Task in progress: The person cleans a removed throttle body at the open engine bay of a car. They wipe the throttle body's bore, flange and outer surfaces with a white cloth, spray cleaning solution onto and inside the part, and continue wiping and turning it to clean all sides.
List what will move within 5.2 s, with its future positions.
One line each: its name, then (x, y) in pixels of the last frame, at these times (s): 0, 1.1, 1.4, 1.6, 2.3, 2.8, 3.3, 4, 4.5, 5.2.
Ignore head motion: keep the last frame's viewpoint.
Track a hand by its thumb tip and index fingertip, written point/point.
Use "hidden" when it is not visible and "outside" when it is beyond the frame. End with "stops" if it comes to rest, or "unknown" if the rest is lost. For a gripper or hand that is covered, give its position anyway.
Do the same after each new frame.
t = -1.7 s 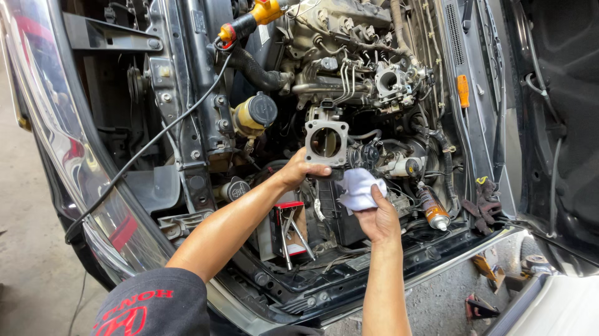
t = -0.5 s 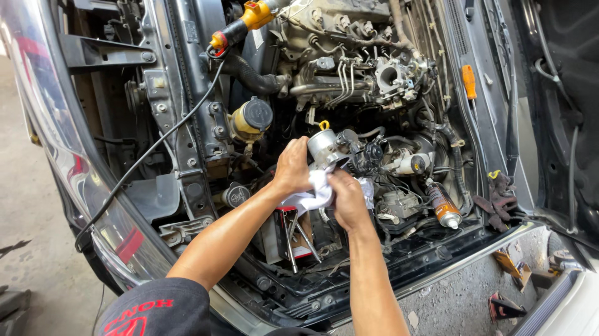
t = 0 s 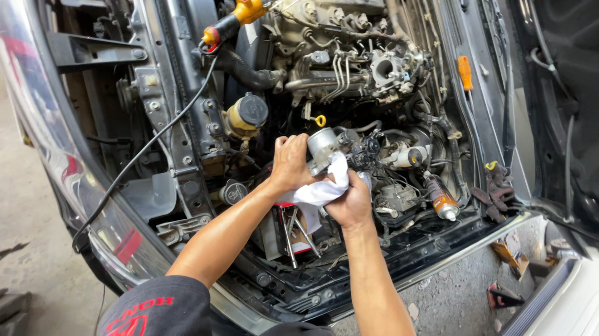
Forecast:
metal throttle body: (325, 150) (323, 143) (323, 142) (323, 143) (318, 132) (316, 134) (323, 133) (321, 141) (325, 130) (316, 141)
white wiping cloth: (321, 189) (308, 190) (317, 187) (308, 188) (325, 165) (336, 132) (316, 159) (316, 151) (351, 162) (315, 172)
left hand: (327, 175)/(308, 143) (326, 164)/(307, 138) (329, 167)/(307, 136) (327, 163)/(307, 135) (321, 160)/(313, 134) (321, 163)/(310, 134) (323, 170)/(317, 138) (325, 174)/(310, 151) (317, 155)/(321, 122) (300, 123)/(318, 130)
right hand: (343, 163)/(333, 159) (328, 165)/(315, 160) (327, 166)/(316, 161) (328, 170)/(318, 163) (338, 161)/(341, 153) (338, 131)/(342, 128) (333, 158)/(323, 150) (329, 144)/(324, 137) (378, 151)/(368, 141) (328, 153)/(328, 149)

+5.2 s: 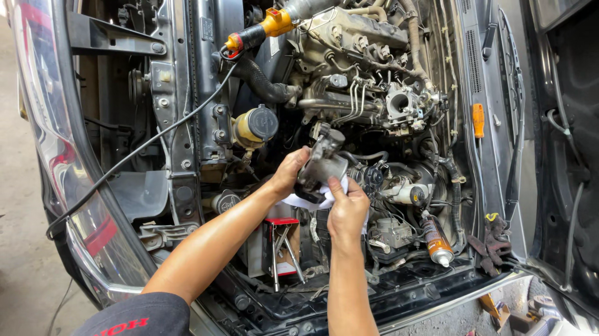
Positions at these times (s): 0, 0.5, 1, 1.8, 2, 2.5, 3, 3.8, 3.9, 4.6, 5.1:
metal throttle body: (322, 165) (318, 165) (308, 172) (301, 166) (309, 167) (319, 184) (319, 186) (299, 165) (300, 165) (305, 166) (309, 169)
white wiping cloth: (315, 196) (308, 198) (356, 211) (350, 219) (322, 208) (286, 208) (287, 210) (302, 202) (300, 201) (307, 200) (296, 205)
left hand: (309, 145)/(326, 153) (314, 146)/(322, 151) (288, 140)/(334, 159) (276, 149)/(321, 148) (288, 155)/(319, 149) (303, 184)/(328, 168) (302, 187)/(325, 168) (273, 159)/(325, 157) (274, 163)/(325, 159) (284, 166)/(325, 155) (289, 169)/(326, 159)
right hand: (332, 179)/(332, 175) (324, 176)/(323, 172) (380, 206)/(375, 196) (362, 230)/(356, 220) (323, 218)/(314, 235) (302, 220)/(299, 217) (300, 225)/(296, 208) (286, 231)/(293, 218) (277, 223)/(284, 216) (283, 226)/(292, 219) (284, 209)/(279, 215)

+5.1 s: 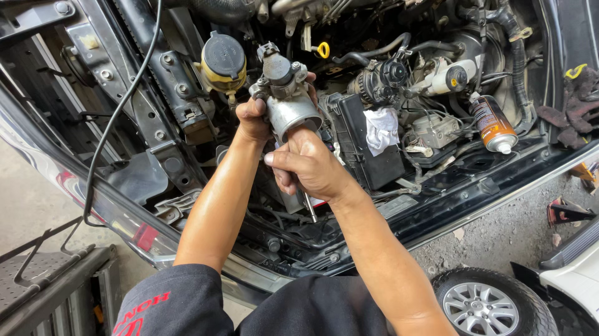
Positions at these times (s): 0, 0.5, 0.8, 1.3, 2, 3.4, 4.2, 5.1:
metal throttle body: (287, 96) (287, 99) (289, 98) (293, 100) (296, 99) (290, 102) (333, 107) (281, 115)
white wiping cloth: (284, 145) (281, 145) (286, 147) (284, 152) (283, 152) (291, 146) (325, 140) (306, 116)
left hand: (259, 106)/(310, 75) (257, 111)/(307, 75) (258, 108)/(306, 74) (263, 113)/(311, 79) (268, 110)/(311, 76) (258, 111)/(313, 81) (309, 110)/(315, 81) (286, 150)/(289, 140)
right hand: (267, 155)/(272, 161) (269, 158)/(267, 126) (283, 162)/(269, 142) (283, 168)/(285, 141) (283, 161)/(278, 133) (292, 176)/(294, 160) (340, 126)/(340, 116) (305, 148)/(303, 131)

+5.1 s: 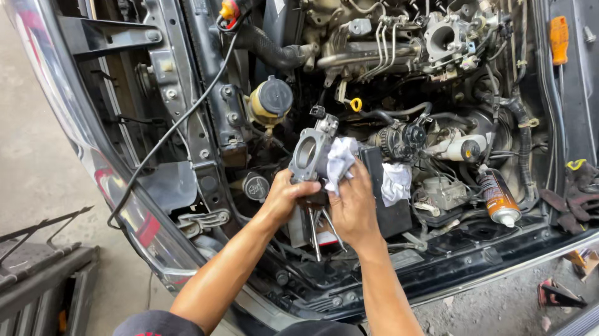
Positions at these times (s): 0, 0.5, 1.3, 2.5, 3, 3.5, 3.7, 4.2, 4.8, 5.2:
metal throttle body: (315, 156) (314, 171) (311, 167) (343, 205) (317, 159) (316, 159) (315, 155) (319, 157) (319, 159) (326, 167)
white wiping cloth: (340, 161) (315, 160) (322, 155) (359, 165) (352, 175) (310, 209) (314, 208) (312, 205) (311, 210) (315, 208)
left hand: (315, 188)/(317, 179) (312, 172)/(323, 175) (311, 178)/(322, 173) (316, 226)/(323, 191) (311, 186)/(296, 161) (313, 181)/(298, 161) (310, 180)/(297, 159) (313, 177)/(302, 162) (309, 174)/(300, 162) (314, 179)/(307, 167)
right hand: (334, 190)/(335, 174) (327, 181)/(323, 166) (325, 180)/(327, 177) (364, 171)/(350, 158) (371, 158)/(367, 162) (322, 190)/(316, 182) (330, 183)/(317, 181) (318, 205)/(311, 183) (310, 220)/(309, 188) (311, 218)/(311, 185)

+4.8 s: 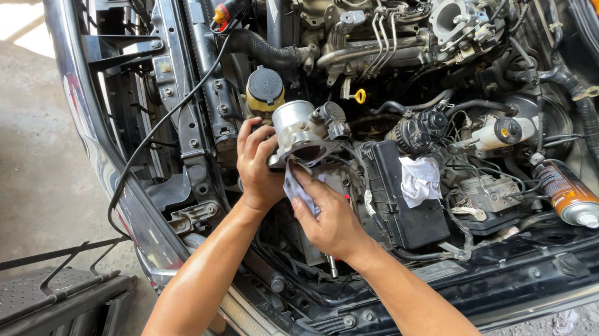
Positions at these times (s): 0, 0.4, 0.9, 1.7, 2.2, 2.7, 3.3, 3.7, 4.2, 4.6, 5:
metal throttle body: (304, 133) (314, 143) (306, 136) (315, 141) (309, 135) (292, 132) (288, 128) (305, 133) (313, 138) (292, 146) (289, 156)
white wiping cloth: (298, 190) (305, 191) (303, 189) (306, 192) (305, 183) (322, 194) (329, 186) (334, 173) (351, 162) (342, 168) (316, 185)
left hand: (298, 154)/(282, 135) (304, 160)/(290, 142) (298, 156)/(284, 138) (302, 161)/(292, 141) (304, 160)/(286, 139) (305, 168)/(287, 127) (301, 174)/(291, 130) (314, 179)/(305, 141) (323, 187)/(311, 143) (303, 175)/(275, 156) (293, 182)/(264, 163)
right hand: (297, 201)/(294, 165) (300, 201)/(299, 165) (298, 201)/(297, 159) (299, 203)/(299, 163) (301, 199)/(298, 155) (320, 189)/(318, 182) (340, 171)/(335, 164) (354, 170)/(349, 148) (363, 149)/(356, 145) (363, 150)/(353, 144) (322, 177)/(330, 169)

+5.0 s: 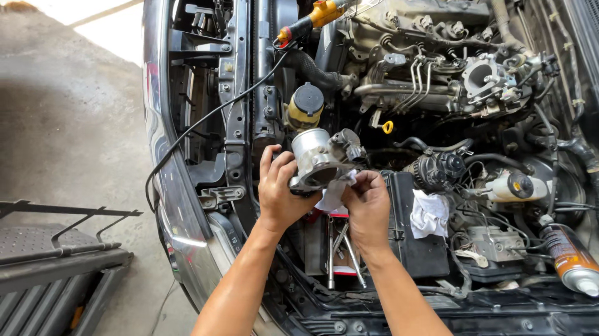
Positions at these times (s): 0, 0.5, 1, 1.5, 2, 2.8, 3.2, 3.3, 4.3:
white wiping cloth: (336, 192) (318, 203) (309, 210) (317, 205) (311, 202) (310, 201) (311, 199) (313, 195) (320, 190)
right hand: (343, 186)/(352, 181) (322, 205)/(327, 194) (320, 207)/(326, 194) (306, 231)/(303, 198) (307, 229)/(309, 188) (307, 226)/(306, 189) (308, 226)/(305, 189) (309, 221)/(307, 184) (313, 212)/(312, 179)

